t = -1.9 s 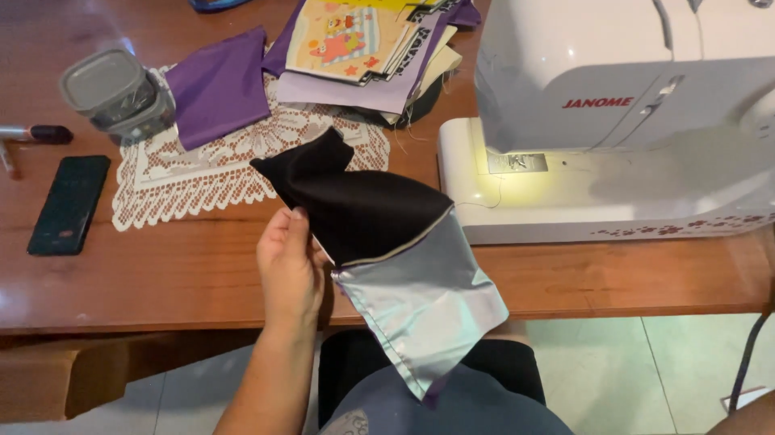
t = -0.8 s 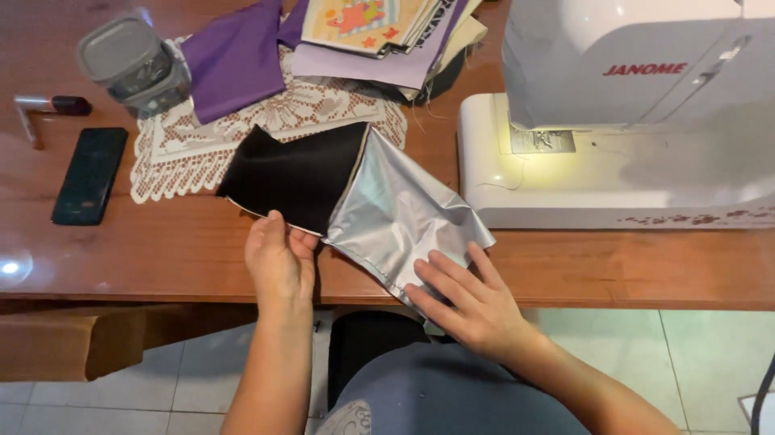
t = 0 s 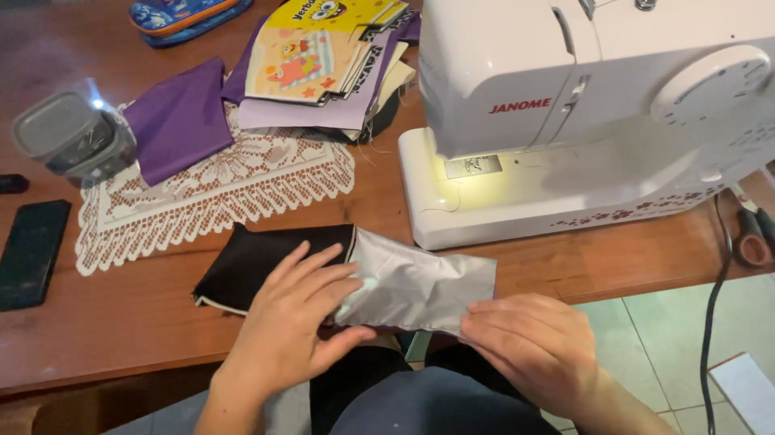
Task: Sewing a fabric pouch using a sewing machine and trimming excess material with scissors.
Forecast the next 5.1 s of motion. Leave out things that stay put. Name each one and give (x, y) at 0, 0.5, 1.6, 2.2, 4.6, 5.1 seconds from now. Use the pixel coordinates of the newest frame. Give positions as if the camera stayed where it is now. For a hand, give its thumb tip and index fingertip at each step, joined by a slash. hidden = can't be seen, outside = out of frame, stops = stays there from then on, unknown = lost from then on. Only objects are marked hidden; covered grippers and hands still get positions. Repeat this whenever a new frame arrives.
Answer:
black and silver fabric pouch: (349, 278) (363, 289) (398, 268) (387, 324) (324, 208) (300, 218)
left hand: (372, 329)/(366, 288) (431, 185)/(420, 147) (427, 271)/(410, 213) (358, 278)/(352, 277) (363, 302)/(365, 264) (352, 264)/(349, 220)
right hand: (459, 336)/(462, 330) (461, 372)/(447, 364) (487, 337)/(475, 327) (511, 254)/(506, 246) unknown

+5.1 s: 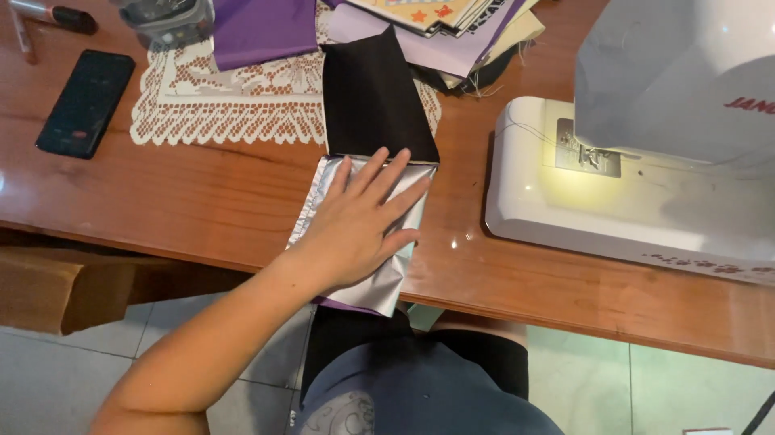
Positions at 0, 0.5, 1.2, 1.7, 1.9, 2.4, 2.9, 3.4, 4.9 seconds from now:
scissors with black and red handles: hidden hidden (440, 357) (425, 353) (418, 345) (416, 342) (416, 340) (412, 341) (362, 326)
left hand: (416, 234)/(425, 185) (319, 237)/(317, 268) (335, 302)/(354, 321) (334, 305)/(342, 312) (338, 308)/(344, 318) (336, 307)/(343, 320) (333, 308)/(336, 324) (339, 310)/(334, 331) (352, 318)/(346, 335)

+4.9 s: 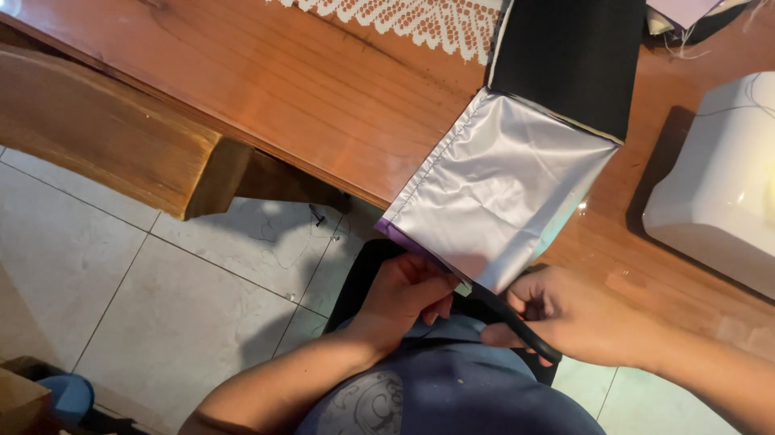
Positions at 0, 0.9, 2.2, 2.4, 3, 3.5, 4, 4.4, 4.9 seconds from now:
black and silver fabric pouch: (547, 123) (545, 124) (546, 120) (516, 116) (590, 122) (712, 205) (711, 152) (684, 137) (701, 127)
scissors with black and red handles: (484, 296) (467, 286) outside outside outside outside stops
left hand: (458, 279)/(447, 296) (463, 290)/(451, 305) (404, 225)/(434, 193) (388, 235)/(410, 178) (449, 136)/(470, 132) outside outside outside outside
right hand: (482, 338)/(535, 340) (462, 329)/(528, 330) outside outside outside outside outside outside outside

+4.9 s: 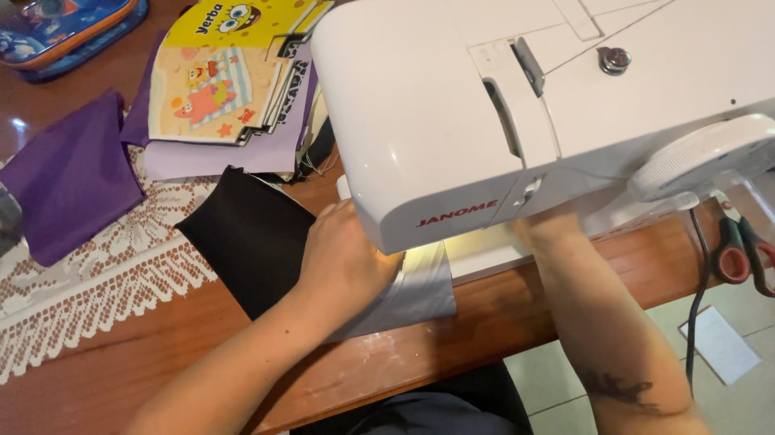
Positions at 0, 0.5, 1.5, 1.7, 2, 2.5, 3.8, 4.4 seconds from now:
black and silver fabric pouch: (309, 266) (307, 266) (307, 265) (315, 269) (318, 265) (313, 264) (341, 284) (345, 294)
left hand: (393, 235)/(394, 227) (393, 233)/(390, 230) (405, 238)/(394, 220) (425, 256)/(423, 244) (426, 258)/(425, 239) (422, 252)/(413, 238) (436, 311)/(443, 292) (442, 314)/(453, 286)
right hand: (453, 210)/(463, 206) (463, 213)/(466, 208) (423, 279)/(427, 261) (430, 291)/(428, 259) (430, 291)/(430, 260) (425, 294)/(429, 256) (468, 330)/(466, 308) (449, 329)/(473, 327)

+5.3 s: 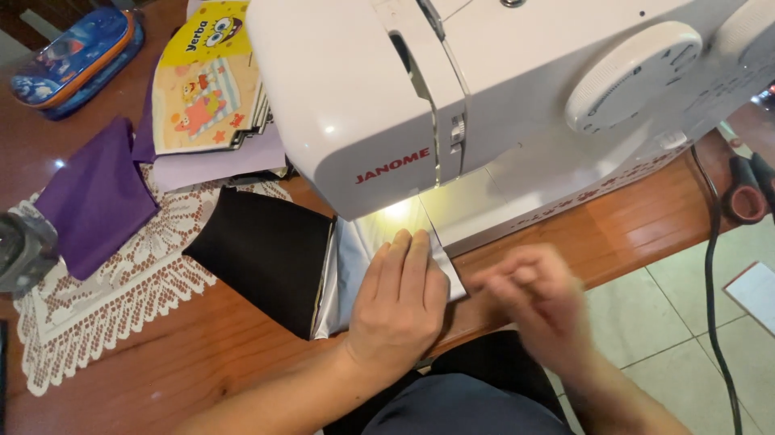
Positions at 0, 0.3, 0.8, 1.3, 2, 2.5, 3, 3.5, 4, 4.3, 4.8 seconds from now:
black and silver fabric pouch: (327, 266) (324, 269) (322, 262) (321, 255) (324, 262) (320, 257) (316, 244) (313, 237) (310, 233) (309, 229) (297, 224)
left hand: (425, 256)/(429, 271) (424, 260)/(428, 278) (420, 251)/(422, 271) (410, 240)/(414, 256) (422, 254)/(423, 269) (413, 248)/(416, 245) (406, 246)/(416, 237) (398, 240)/(410, 227) (390, 233)/(404, 218) (385, 227)/(401, 212) (374, 217)/(398, 202)
right hand: (498, 277)/(494, 281) (618, 176)/(664, 144) (604, 176)/(668, 135) (607, 173)/(648, 140) (605, 176)/(652, 137) (597, 176)/(661, 136) stops

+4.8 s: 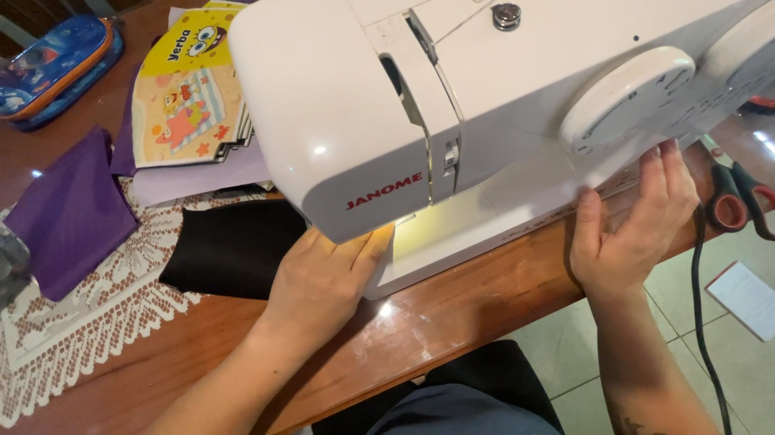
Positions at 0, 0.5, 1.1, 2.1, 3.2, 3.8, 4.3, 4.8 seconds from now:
black and silver fabric pouch: (285, 244) (279, 243) (291, 248) (274, 243) (290, 258) (302, 280) (286, 330) (295, 383)
left hand: (365, 235)/(390, 220) (346, 232)/(385, 222) (367, 245)/(388, 232) (351, 229)/(383, 221) (344, 169)/(362, 166) (320, 204)/(317, 206) (263, 294)/(264, 289) (296, 332)/(300, 326)
right hand: (590, 192)/(651, 153) (593, 189)/(633, 159) (594, 190)/(634, 158) (592, 189)/(652, 151) (479, 175)/(479, 136) (457, 178)/(451, 187) (741, 195)/(747, 173) (716, 198)/(750, 209)

